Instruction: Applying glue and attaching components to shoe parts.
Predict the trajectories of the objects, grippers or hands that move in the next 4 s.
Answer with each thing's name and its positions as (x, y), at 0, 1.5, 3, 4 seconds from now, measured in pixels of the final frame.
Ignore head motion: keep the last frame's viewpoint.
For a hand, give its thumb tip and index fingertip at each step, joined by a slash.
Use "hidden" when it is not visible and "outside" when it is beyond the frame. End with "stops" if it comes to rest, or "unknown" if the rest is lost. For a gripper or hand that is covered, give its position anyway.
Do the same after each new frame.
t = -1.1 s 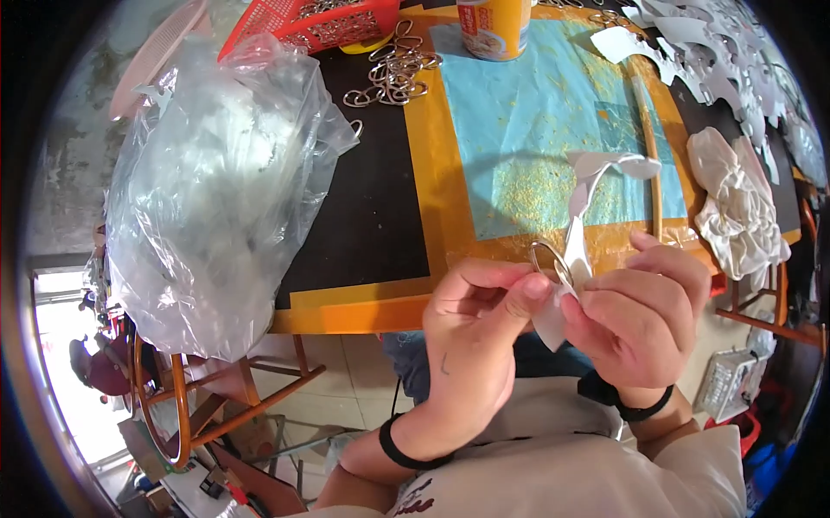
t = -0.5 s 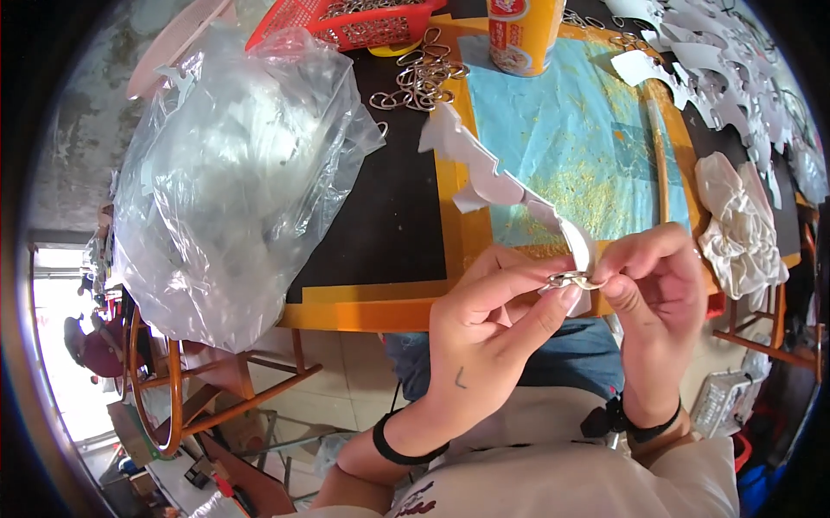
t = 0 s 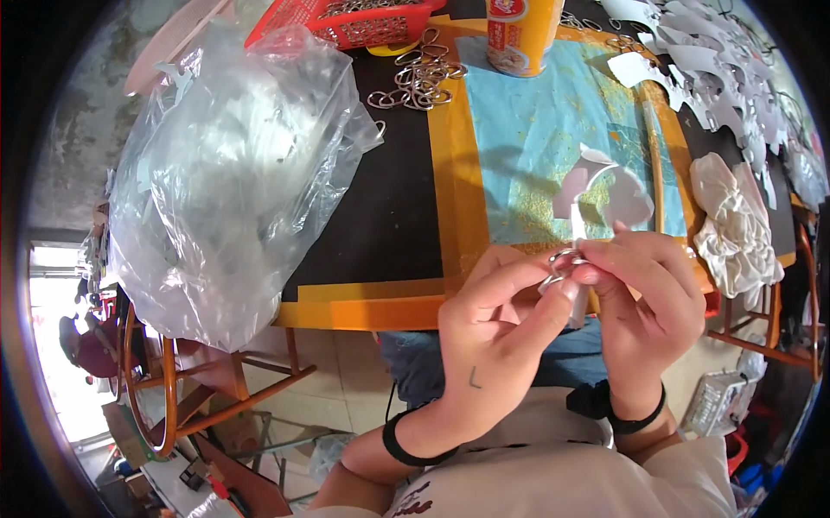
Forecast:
white notched shoe part: (577, 214) (572, 218) (563, 213) (626, 271)
oval metal ring: (564, 265) (527, 249) (521, 303) (563, 267)
left hand: (566, 293)/(563, 261) (556, 240)/(555, 244) (561, 284)/(551, 288) (586, 312)/(556, 312)
right hand: (576, 267)/(583, 245) (555, 294)/(560, 266) (566, 327)/(555, 300) (590, 270)/(571, 291)

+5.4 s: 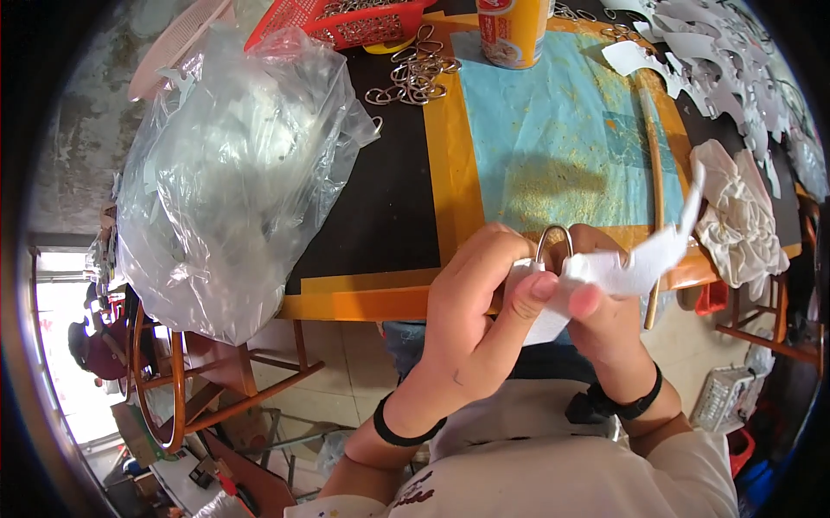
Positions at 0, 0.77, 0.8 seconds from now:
white notched shoe part: (602, 271) (622, 278) (625, 279)
left hand: (556, 279)/(533, 270) (546, 272)/(530, 293) (542, 273)/(528, 293)
right hand: (568, 296)/(564, 285) (596, 288)/(558, 285) (589, 295)/(556, 283)

